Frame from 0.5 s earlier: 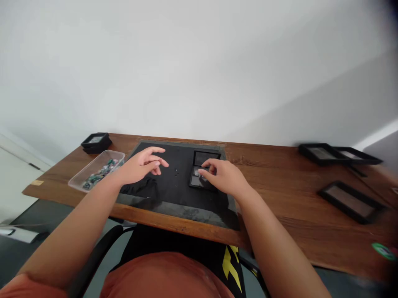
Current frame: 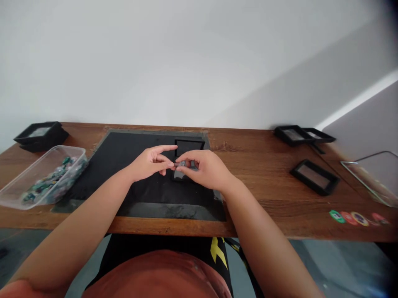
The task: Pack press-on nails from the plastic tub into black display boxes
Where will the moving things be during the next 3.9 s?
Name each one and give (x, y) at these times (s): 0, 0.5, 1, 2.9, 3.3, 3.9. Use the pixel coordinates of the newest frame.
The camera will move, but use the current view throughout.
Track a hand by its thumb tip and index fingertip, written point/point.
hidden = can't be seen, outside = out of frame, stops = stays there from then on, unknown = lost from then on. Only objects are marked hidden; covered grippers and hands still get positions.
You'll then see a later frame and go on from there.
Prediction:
pink press-on nail: (173, 166) (173, 168) (192, 163) stops
pale yellow-green press-on nail: hidden hidden hidden hidden (152, 157) (182, 163)
right hand: (179, 168)/(176, 165) (168, 175)/(171, 164) (191, 163)/(187, 156) (198, 160)/(199, 155) (192, 158)/(191, 152) (186, 165)/(183, 162)

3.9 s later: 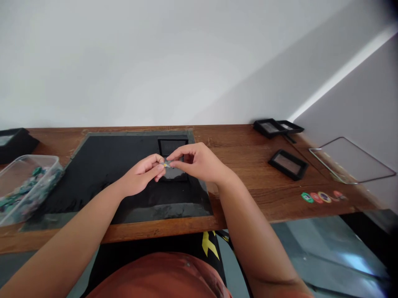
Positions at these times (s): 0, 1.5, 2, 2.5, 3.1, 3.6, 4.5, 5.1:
pale yellow-green press-on nail: (165, 164) (183, 165) stops
right hand: (170, 165)/(167, 163) (183, 172)/(181, 163) (185, 171)/(187, 166) (179, 159)/(186, 161) (178, 155)/(186, 159) (178, 157)/(186, 162) (174, 160)/(182, 165) (174, 160)/(182, 164)

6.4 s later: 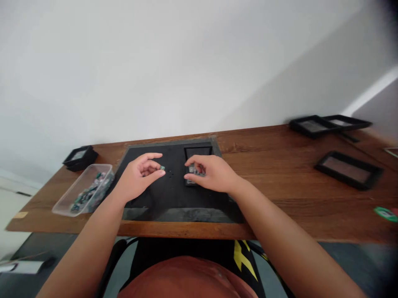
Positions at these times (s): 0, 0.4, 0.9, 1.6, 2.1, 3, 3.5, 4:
teal press-on nail: (163, 168) (183, 164) (185, 169) (196, 169) (197, 178) stops
blue-grey press-on nail: hidden hidden hidden (186, 169) (180, 163) (185, 167) (187, 171) (190, 173)
left hand: (165, 170)/(161, 155) (187, 168)/(183, 158) (190, 173)/(185, 164) (189, 172)/(186, 162) (184, 164)/(184, 157) (187, 168)/(191, 160) (189, 173)/(192, 162) (189, 172)/(192, 163)
right hand: (187, 175)/(187, 167) (189, 175)/(184, 160) (190, 172)/(182, 168) (199, 171)/(194, 168) (204, 182)/(197, 179) (194, 172)/(192, 166) (191, 176)/(188, 169) (191, 177)/(190, 172)

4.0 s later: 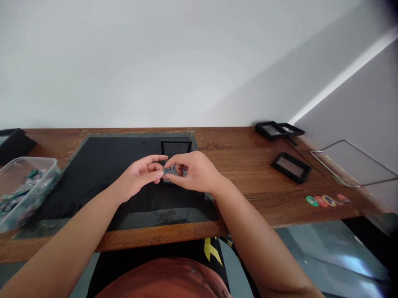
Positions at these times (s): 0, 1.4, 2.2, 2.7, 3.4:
blue-grey press-on nail: (165, 171) (179, 167) (175, 175) stops
left hand: (164, 171)/(168, 159) (156, 159)/(161, 155) (166, 177)/(165, 174) stops
right hand: (166, 176)/(165, 170) (182, 166)/(187, 162) (176, 179)/(178, 173) stops

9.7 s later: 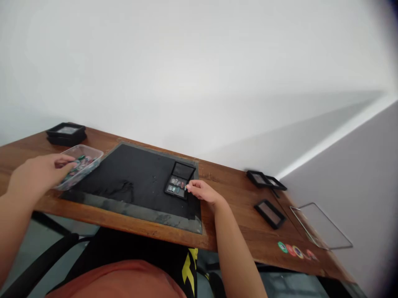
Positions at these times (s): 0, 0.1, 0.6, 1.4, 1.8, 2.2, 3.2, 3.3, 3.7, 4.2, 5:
dark glittery press-on nail: hidden hidden hidden (124, 153) (182, 180) (183, 190) (183, 189) stops
left hand: (76, 163)/(73, 161) (75, 163)/(72, 160) (78, 174)/(75, 168) (130, 157)/(126, 153) (184, 184)/(182, 177) (181, 190)/(183, 182) (182, 192)/(185, 184) (182, 190)/(185, 184) (183, 189)/(185, 183) (183, 189)/(184, 183) (183, 187)/(183, 178)
right hand: (186, 185)/(191, 191) (185, 186)/(192, 191) (184, 187)/(192, 192) (188, 180)/(186, 189) (188, 181)/(186, 184) (184, 192)/(185, 189) (183, 190)/(184, 186) (182, 193)/(184, 186) (180, 197)/(182, 188) (180, 192)/(182, 188) (180, 188)/(179, 184)

